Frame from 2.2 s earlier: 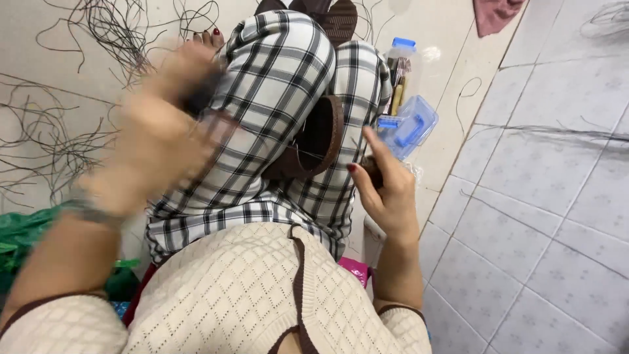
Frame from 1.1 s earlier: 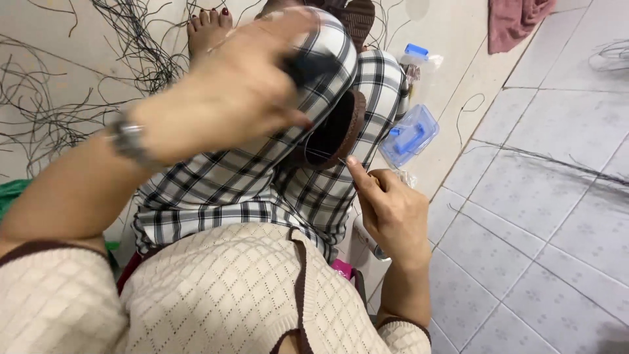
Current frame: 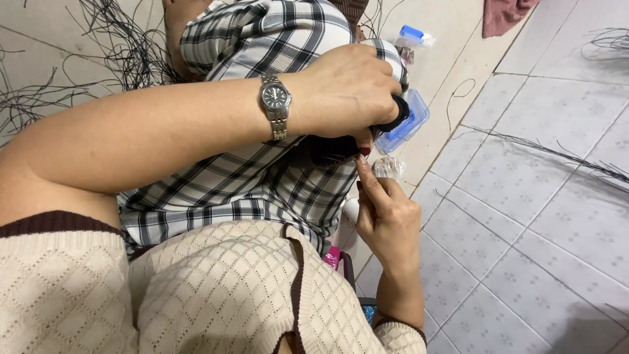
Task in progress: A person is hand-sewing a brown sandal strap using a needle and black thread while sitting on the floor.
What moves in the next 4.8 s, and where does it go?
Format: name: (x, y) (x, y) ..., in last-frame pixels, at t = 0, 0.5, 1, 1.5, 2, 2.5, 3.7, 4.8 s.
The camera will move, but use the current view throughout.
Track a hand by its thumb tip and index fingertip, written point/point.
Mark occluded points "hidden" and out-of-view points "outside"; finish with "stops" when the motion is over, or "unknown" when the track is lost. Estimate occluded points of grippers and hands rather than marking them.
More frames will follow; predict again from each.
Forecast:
brown sandal: (332, 145) (335, 145) (338, 137) (348, 122) (348, 122) (345, 123) (348, 122) (344, 129)
wooden-handled sewing awl: (376, 184) (373, 184) (368, 176) (371, 185) (362, 175) (377, 203) (379, 202) (386, 210)
black sewing thread: (339, 157) (341, 158) (342, 145) (348, 157) (338, 154) (348, 174) (348, 175) (352, 181)
left hand: (364, 136)/(367, 120) (366, 139)/(370, 120) (354, 131)/(351, 110) (328, 181)/(322, 174) (317, 164)/(325, 154) (321, 156)/(342, 137) (331, 154)/(339, 136) (302, 152)/(306, 156)
right hand: (367, 194)/(359, 159) (366, 192)/(361, 160) (351, 177)/(356, 152) (360, 184)/(360, 172) (355, 173)/(352, 156) (352, 202)/(358, 185) (350, 192)/(352, 185) (378, 216)/(363, 212)

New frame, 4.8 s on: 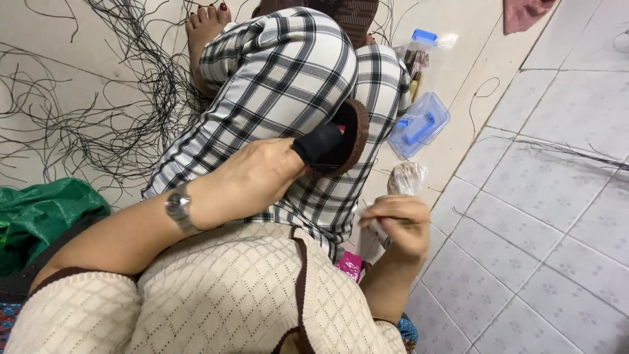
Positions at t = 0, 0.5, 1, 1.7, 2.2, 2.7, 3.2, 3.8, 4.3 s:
wooden-handled sewing awl: (391, 220) (541, 261) (364, 198) (370, 275) (378, 185) (381, 187) (371, 178) (368, 176) (393, 210)
black sewing thread: (354, 191) (404, 194) (337, 178) (319, 172) (303, 146) hidden hidden (339, 159) (355, 176)
left hand: (301, 164)/(306, 168) outside (328, 167)/(304, 163) (271, 145)/(270, 144) (269, 128)/(231, 89) (341, 160)/(351, 129) (339, 156)/(339, 131) (315, 169)/(325, 159) (323, 164)/(338, 146)
right hand: (383, 226)/(368, 222) (590, 272)/(607, 261) (342, 185)/(346, 184) (342, 275)/(324, 263) (365, 192)/(353, 166) (371, 205)/(358, 161) (366, 177)/(355, 156) (363, 177)/(363, 165) (386, 215)/(382, 189)

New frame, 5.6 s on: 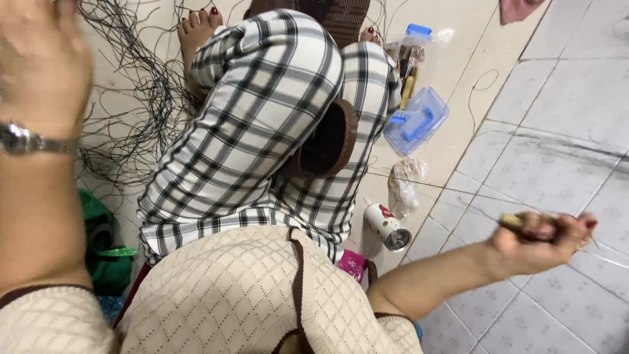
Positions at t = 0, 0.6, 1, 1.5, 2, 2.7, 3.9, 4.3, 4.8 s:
brown sandal: (326, 140) (317, 121) (337, 125) (330, 126) (330, 126) (344, 143) (336, 126) (335, 134) (333, 135)
wooden-handled sewing awl: (521, 225) (342, 159) (369, 181) (367, 178) (377, 239) (383, 184) (369, 182) (363, 184) (384, 227)
black sewing thread: (413, 182) (322, 151) (338, 162) (337, 155) (275, 115) hidden hidden (331, 166) (346, 181)
left hand: (78, 5)/(75, 1) (289, 183)/(287, 180) (299, 165)/(296, 169) (319, 145)/(298, 158) (185, 63)/(177, 58) (330, 163)/(342, 128) (336, 158)/(320, 136) (309, 178)/(318, 170) (321, 176)/(329, 158)
right hand: (577, 222)/(587, 221) (340, 131)/(340, 102) (338, 167)/(343, 160) (344, 165)/(342, 170) (357, 237)/(348, 222) (372, 192)/(356, 157) (354, 175)/(354, 158) (359, 183)/(354, 174) (368, 229)/(366, 200)

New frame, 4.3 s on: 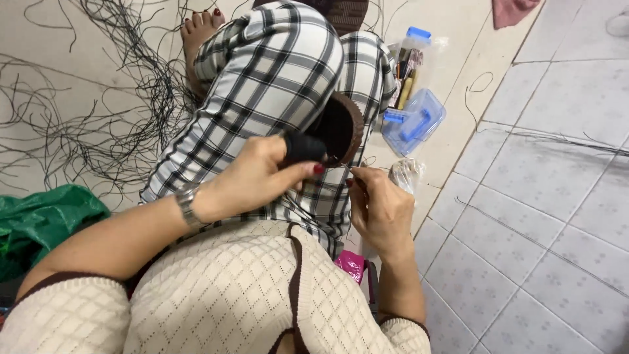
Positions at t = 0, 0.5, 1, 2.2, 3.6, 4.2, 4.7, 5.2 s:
brown sandal: (336, 129) (335, 129) (336, 128) (328, 129) (328, 129) (344, 140) (351, 144) (347, 133)
wooden-handled sewing awl: (364, 180) (385, 223) (379, 207) (461, 209) (378, 198) (379, 187) (380, 183) (371, 175)
black sewing thread: (332, 160) (347, 177) (344, 179) (388, 174) (307, 144) hidden hidden hidden
left hand: (310, 172)/(319, 165) (322, 171)/(330, 153) (327, 164)/(331, 146) (187, 62)/(189, 46) (111, 30)/(78, 30) (332, 159)/(343, 132) (336, 159)/(333, 143) (320, 150)/(347, 117)
right hand: (359, 179)/(355, 170) (368, 225)/(367, 196) (348, 203)/(357, 187) (483, 208)/(496, 203) (359, 206)/(356, 175) (373, 201)/(355, 156) (372, 190)/(358, 161) (359, 172)/(350, 150)

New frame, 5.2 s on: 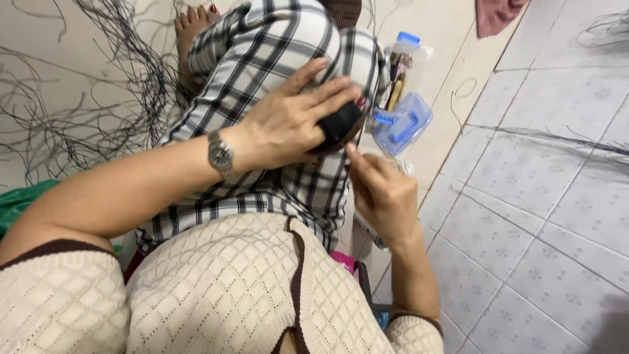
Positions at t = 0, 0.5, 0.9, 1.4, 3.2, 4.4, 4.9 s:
brown sandal: (344, 130) (333, 127) (333, 127) (338, 129) (325, 127) (325, 127) (340, 140)
wooden-handled sewing awl: (368, 171) (360, 181) (355, 178) (374, 215) (515, 254) (370, 198) (370, 185)
black sewing thread: hidden (334, 157) (331, 159) (345, 181) (397, 186) (301, 152) hidden
left hand: (317, 147)/(345, 115) (309, 185)/(309, 169) (311, 173)/(317, 160) (321, 165)/(325, 148) outside (83, 25)/(68, 28) (326, 155)/(339, 134)
right hand: (355, 168)/(348, 146) (351, 181)/(351, 169) (353, 180)/(346, 165) (346, 208)/(349, 201) (545, 254)/(585, 263) (355, 194)/(347, 167) (363, 191)/(347, 158)

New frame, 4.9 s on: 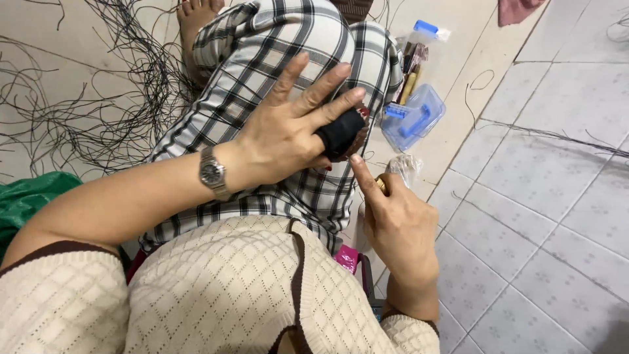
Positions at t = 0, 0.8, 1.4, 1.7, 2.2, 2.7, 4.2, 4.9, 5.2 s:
brown sandal: (349, 136) (354, 128) (342, 123) (342, 123) (339, 122) (342, 123) stops
wooden-handled sewing awl: (379, 184) (372, 168) (366, 182) (365, 181) (379, 221) (380, 212) (493, 233) (362, 186) (364, 214)
black sewing thread: hidden hidden (336, 154) (340, 158) (342, 175) (344, 181) (409, 181) (337, 163) (335, 177)
left hand: (333, 150)/(347, 129) (340, 126)/(346, 117) (315, 177)/(305, 165) (319, 167)/(330, 155) (324, 167)/(335, 152) (329, 164)/(339, 150) (184, 26)/(149, 16) (331, 153)/(302, 149) (329, 157)/(300, 155)
right hand: (371, 190)/(356, 155) (364, 173)/(356, 143) (357, 180)/(357, 167) (360, 180)/(359, 170) (342, 197)/(343, 189) (352, 196)/(364, 189) (530, 248)/(530, 229) (338, 171)/(338, 175) (339, 192)/(337, 195)

